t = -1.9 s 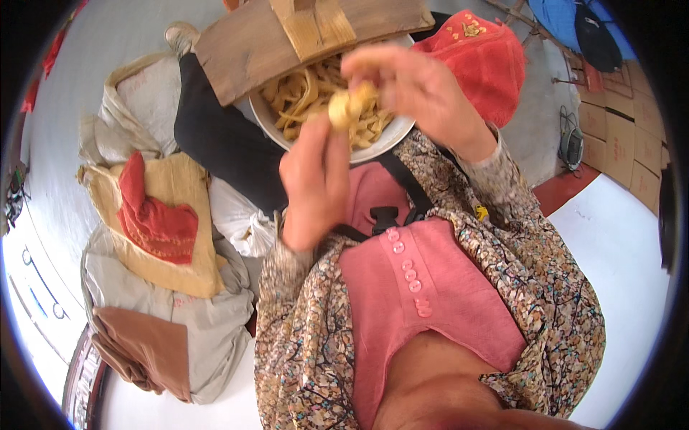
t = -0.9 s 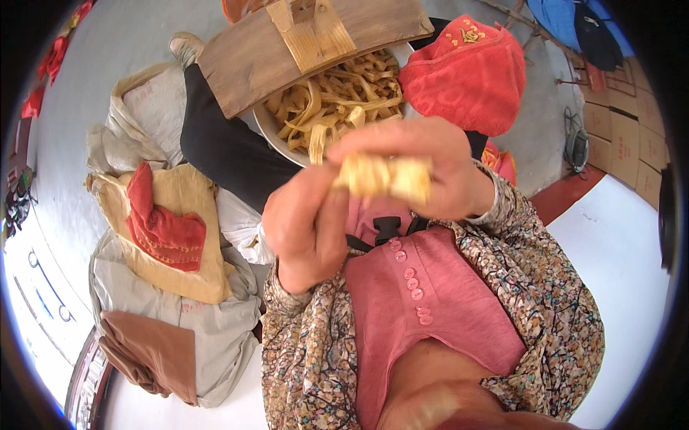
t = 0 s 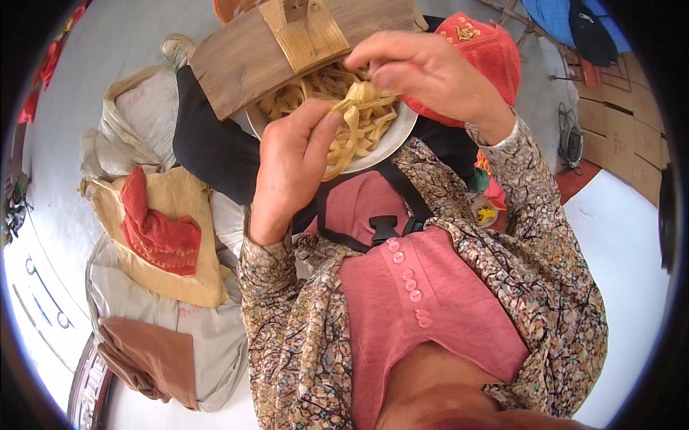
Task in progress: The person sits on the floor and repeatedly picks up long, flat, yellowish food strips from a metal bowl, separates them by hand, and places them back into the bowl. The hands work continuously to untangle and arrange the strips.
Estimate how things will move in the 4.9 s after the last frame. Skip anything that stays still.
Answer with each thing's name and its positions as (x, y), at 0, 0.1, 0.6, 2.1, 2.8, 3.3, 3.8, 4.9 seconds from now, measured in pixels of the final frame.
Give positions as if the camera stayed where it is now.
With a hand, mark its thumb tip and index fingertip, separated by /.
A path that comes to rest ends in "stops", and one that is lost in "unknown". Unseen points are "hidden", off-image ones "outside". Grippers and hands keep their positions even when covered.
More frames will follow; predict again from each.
long flat yellow food strip: (355, 99) (353, 94) (315, 39) (428, 250) (361, 132) (352, 114) (352, 109) (353, 124)
left hand: (335, 119)/(333, 117) (342, 106)/(340, 105) (293, 46)/(297, 46) (380, 131)/(390, 134) (351, 150)/(353, 133) (359, 121)/(348, 109) (342, 114)/(360, 119) (351, 131)/(350, 132)
right hand: (377, 74)/(356, 63) (367, 87)/(352, 81) (344, 27)/(339, 25) (422, 251)/(397, 255) (360, 136)/(359, 141) (354, 120)/(346, 116) (352, 88)/(344, 89) (368, 123)/(376, 111)

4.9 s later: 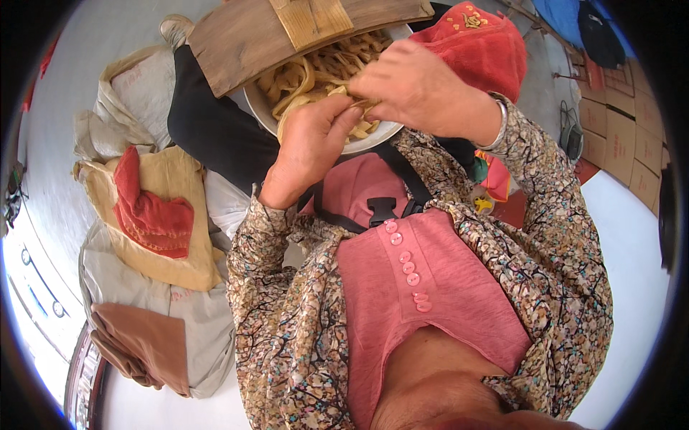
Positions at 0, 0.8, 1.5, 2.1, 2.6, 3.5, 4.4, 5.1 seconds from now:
long flat yellow food strip: (355, 103) (311, 16) (355, 65) (442, 57) (356, 73) (348, 86) (365, 129) (357, 80)
left hand: (353, 111)/(351, 112) (289, 16)/(292, 16) (349, 77)/(356, 82) (410, 121)/(404, 71) (348, 97)/(348, 87) (337, 75)/(352, 74) (345, 138)/(345, 141) (340, 90)/(348, 87)
right hand: (371, 103)/(379, 91) (342, 4)/(342, 4) (334, 35)/(361, 37) (411, 80)/(378, 61) (361, 68)/(358, 65) (353, 81)/(347, 75) (394, 131)/(404, 118) (375, 73)/(372, 69)

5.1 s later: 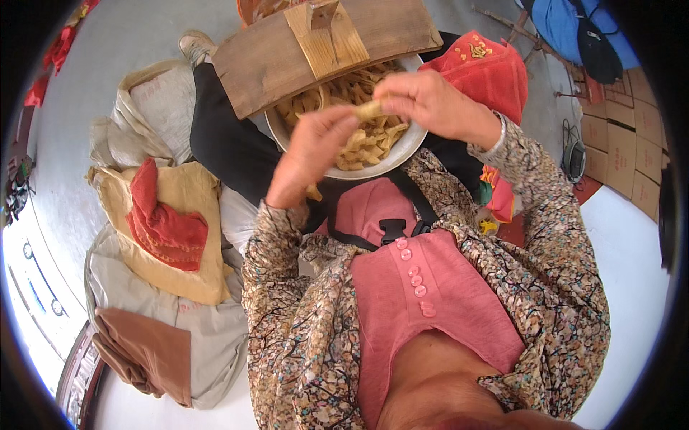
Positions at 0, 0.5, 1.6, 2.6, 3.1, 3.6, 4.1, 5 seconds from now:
long flat yellow food strip: (367, 110) (329, 47) (490, 256) (376, 132) (367, 116) (369, 141) (371, 152) (337, 50)
left hand: (352, 119)/(359, 116) (307, 47)/(308, 49) (439, 209)/(454, 184) (374, 140)/(375, 116) (352, 116)/(371, 119) (359, 139)/(355, 131) (353, 162)/(349, 160) (312, 57)/(318, 58)
right hand: (384, 103)/(381, 99) (354, 38)/(352, 34) (467, 291)/(437, 283) (380, 131)/(365, 132) (376, 105)/(369, 95) (379, 143)/(376, 136) (391, 151)/(394, 142) (364, 45)/(358, 40)

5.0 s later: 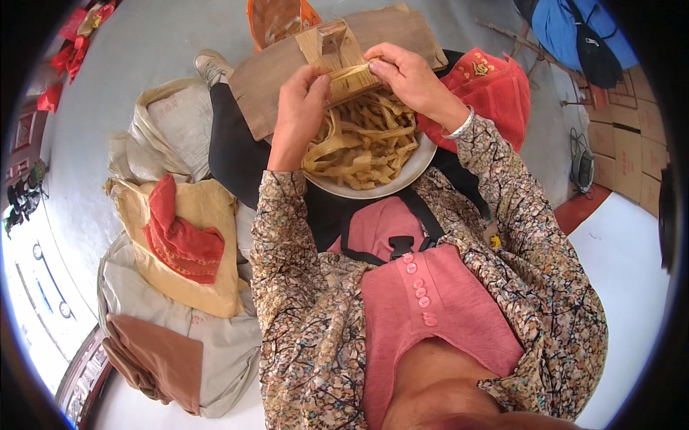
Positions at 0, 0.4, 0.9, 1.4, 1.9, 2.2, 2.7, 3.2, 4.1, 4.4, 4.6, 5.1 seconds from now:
long flat yellow food strip: (349, 73) (344, 81) (384, 132) (438, 260) (381, 121) (385, 147) (383, 139) (379, 133) (385, 167) (381, 142) (358, 106) (345, 72)
left hand: (326, 81)/(331, 81) (321, 72)/(317, 72) (381, 118)/(394, 117) (414, 221)/(419, 202) (385, 142)/(384, 133) (373, 154)/(378, 137) (390, 149)/(386, 124) (371, 127)/(384, 128) (368, 174)/(367, 178) (372, 150)/(374, 152) (347, 116)/(351, 109) (326, 72)/(327, 70)
right hand: (374, 68)/(369, 63) (368, 76)/(365, 68) (356, 94)/(371, 93) (426, 281)/(409, 280) (382, 119)/(376, 110) (378, 141)/(369, 151) (383, 142)/(375, 140) (382, 135)/(378, 133) (410, 170)/(422, 159) (388, 145)/(383, 138) (376, 97)/(372, 97) (367, 61)/(365, 58)

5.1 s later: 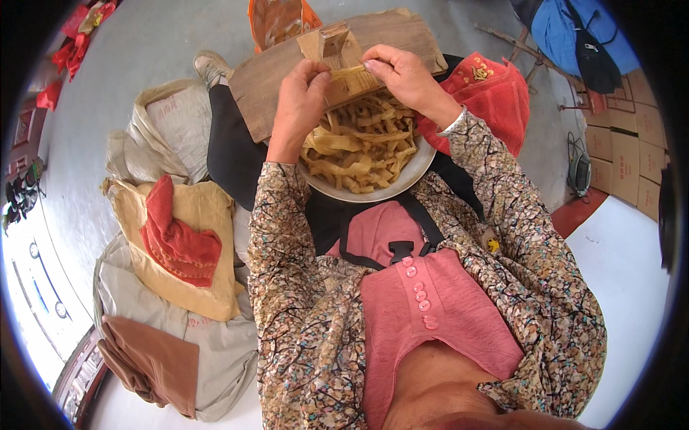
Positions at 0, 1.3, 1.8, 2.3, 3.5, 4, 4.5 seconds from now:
long flat yellow food strip: (347, 73) hidden (452, 104) (339, 212) hidden hidden hidden
tangled bunch of yellow food strips: (361, 142) (361, 142) (361, 142) (361, 142) (331, 174) (350, 159) (364, 157)
left hand: (327, 73)/(328, 71) (495, 239)/(471, 260) (364, 114)/(375, 134) (336, 29)/(370, 93) (431, 166)/(428, 161) (425, 196)/(425, 188) (426, 190)/(429, 169)
right hand: (369, 62)/(367, 59) (414, 267)/(409, 248) (566, 117)/(501, 128) unknown

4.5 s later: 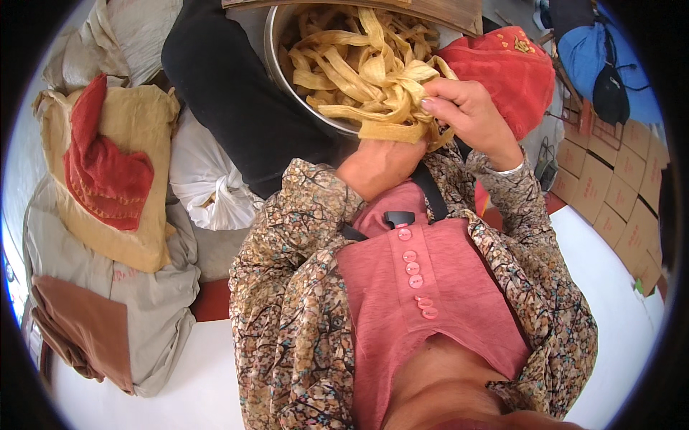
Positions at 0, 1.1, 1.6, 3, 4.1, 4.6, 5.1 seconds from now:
long flat yellow food strip: hidden (402, 273) (313, 263) (370, 115) (381, 106) (397, 117) (406, 48)
tangled bunch of yellow food strips: (371, 77) (347, 72) (355, 62) stops
left hand: (420, 139)/(429, 118) (400, 275)/(402, 264) (170, 257)/(182, 208) (267, 11)/(284, 15) (372, 74)/(382, 84) (398, 30)/(387, 66) (409, 69)/(408, 64)
right hand: (428, 104)/(424, 106) (339, 49)/(328, 42) (361, 244)/(312, 221) (418, 126)/(411, 106) (402, 88)/(410, 85) (392, 115)/(373, 134) (407, 38)/(393, 27)

